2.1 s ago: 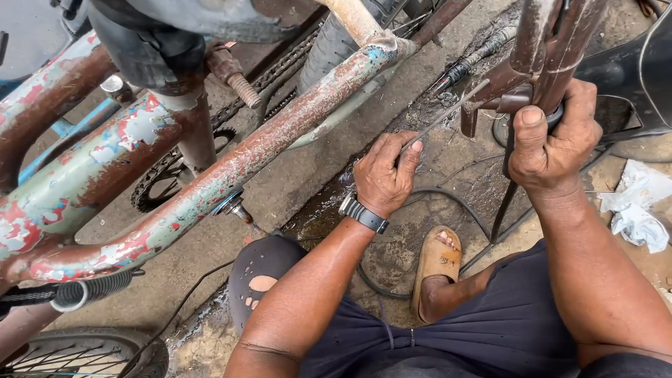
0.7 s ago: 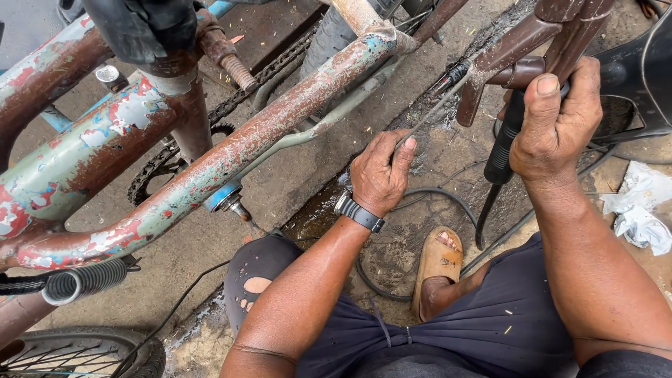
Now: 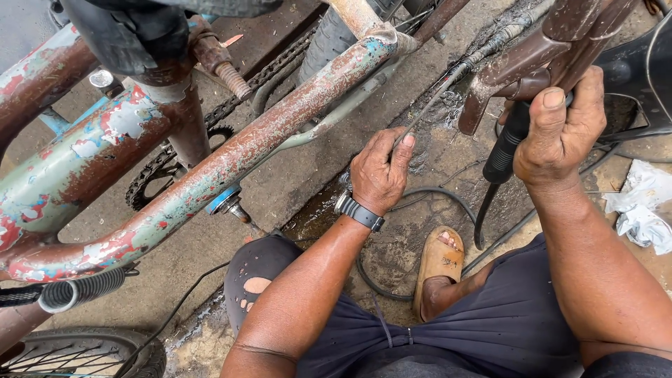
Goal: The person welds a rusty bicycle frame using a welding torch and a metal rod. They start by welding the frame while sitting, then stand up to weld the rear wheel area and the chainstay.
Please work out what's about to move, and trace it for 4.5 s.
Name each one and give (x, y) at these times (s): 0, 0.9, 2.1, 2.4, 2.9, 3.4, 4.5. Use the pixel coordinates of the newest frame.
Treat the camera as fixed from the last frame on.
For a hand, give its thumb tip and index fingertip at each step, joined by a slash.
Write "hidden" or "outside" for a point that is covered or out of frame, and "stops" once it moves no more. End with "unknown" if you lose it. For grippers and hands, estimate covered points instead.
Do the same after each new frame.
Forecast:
brown welding electrode holder with black handle: (538, 79) (561, 86) (539, 79) (534, 74) (549, 80) (545, 71) (549, 67)
right hand: (553, 94)/(546, 74) (586, 85)/(561, 67) (553, 95)/(577, 43) (545, 87)/(541, 66) (567, 102)/(594, 35) (569, 81)/(576, 27) (570, 74)/(553, 65)

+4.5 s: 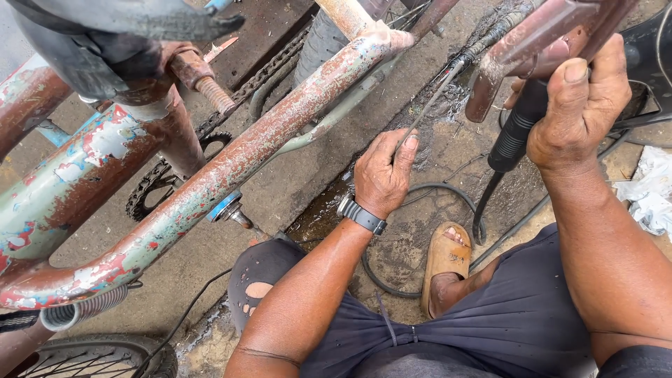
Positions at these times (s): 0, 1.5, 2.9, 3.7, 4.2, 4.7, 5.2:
brown welding electrode holder with black handle: (551, 58) (553, 68) (547, 57) (543, 46) (541, 40) (542, 43) (547, 53)
right hand: (574, 64)/(556, 55) (573, 86)/(590, 19) (547, 73)/(559, 48) (544, 54)/(555, 39) (550, 49)/(552, 45) (552, 49)/(555, 51) (551, 67)/(553, 45)

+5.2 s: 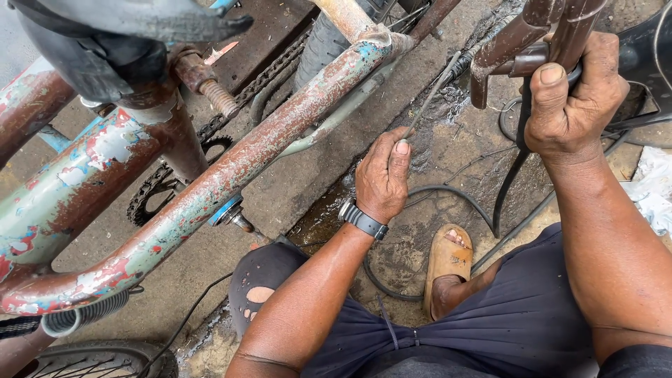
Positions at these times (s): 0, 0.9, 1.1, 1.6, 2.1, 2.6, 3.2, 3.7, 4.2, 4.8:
brown welding electrode holder with black handle: (546, 55) (550, 49) (550, 46) (558, 56) (563, 56) (561, 49) (556, 45) (562, 53) (558, 47) (553, 46)
right hand: (551, 68)/(552, 47) (565, 56)/(558, 41) (565, 56)/(557, 26) (587, 68)/(584, 5) (590, 61)/(570, 27) (588, 48)/(560, 33) (590, 41)/(556, 30) (600, 53)/(572, 20) (586, 51)/(557, 29) (581, 47)/(557, 15)

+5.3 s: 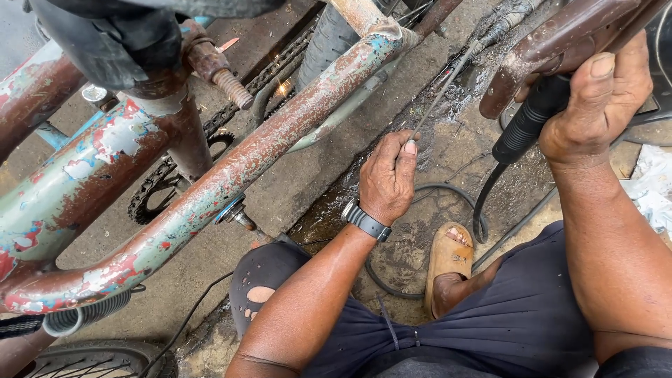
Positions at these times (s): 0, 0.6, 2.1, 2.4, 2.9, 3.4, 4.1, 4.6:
brown welding electrode holder with black handle: (567, 55) (552, 46) (544, 32) (543, 32) (556, 48) (550, 39) stops
right hand: (599, 64)/(580, 14) (575, 57)/(562, 38) (576, 27)/(548, 1) (576, 28)/outside (583, 62)/outside (579, 43)/(560, 4) (589, 47)/outside (585, 50)/outside

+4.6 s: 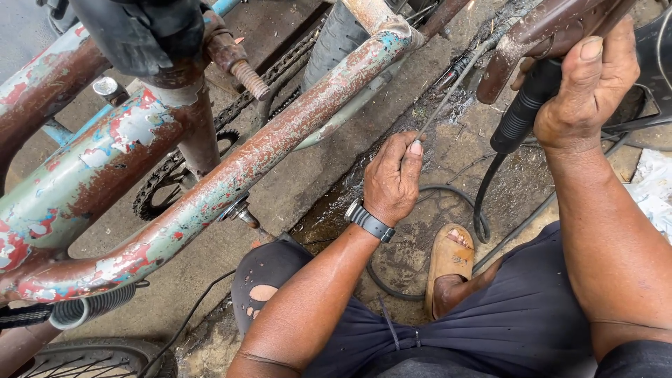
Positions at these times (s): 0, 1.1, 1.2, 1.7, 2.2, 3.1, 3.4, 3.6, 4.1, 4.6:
brown welding electrode holder with black handle: (556, 42) (548, 30) (550, 30) (556, 41) (547, 29) (553, 32) (549, 29) (548, 27) (544, 23) (546, 22)
right hand: (592, 51)/outside (580, 26)/(556, 6) (587, 29)/outside (590, 48)/outside (580, 25)/(553, 10) (586, 36)/(560, 18) (584, 28)/outside (583, 26)/(561, 1) (580, 13)/outside (583, 16)/outside

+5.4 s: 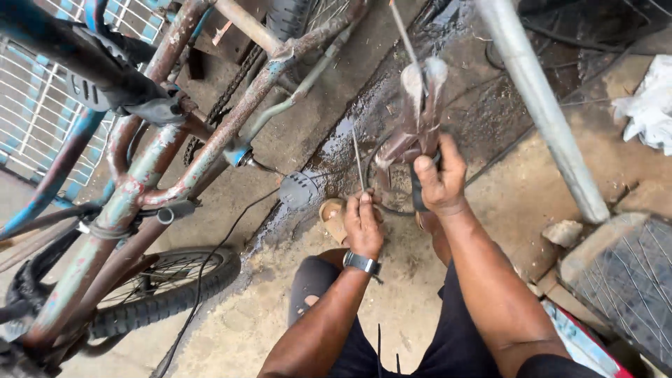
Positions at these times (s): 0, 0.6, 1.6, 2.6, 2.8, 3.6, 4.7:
brown welding electrode holder with black handle: (420, 131) (460, 315) outside outside outside (106, 358) (66, 317)
thin metal welding rod: (358, 163) (265, 311) outside (29, 267) (23, 290) outside (95, 372)
left hand: (362, 192)/(375, 192) (258, 349)/(262, 343) outside (22, 282)/(42, 268) outside/(7, 284) outside outside
right hand: (422, 151)/(422, 144) (450, 347)/(468, 322) outside outside outside outside/(112, 370) (72, 325)/(61, 320)

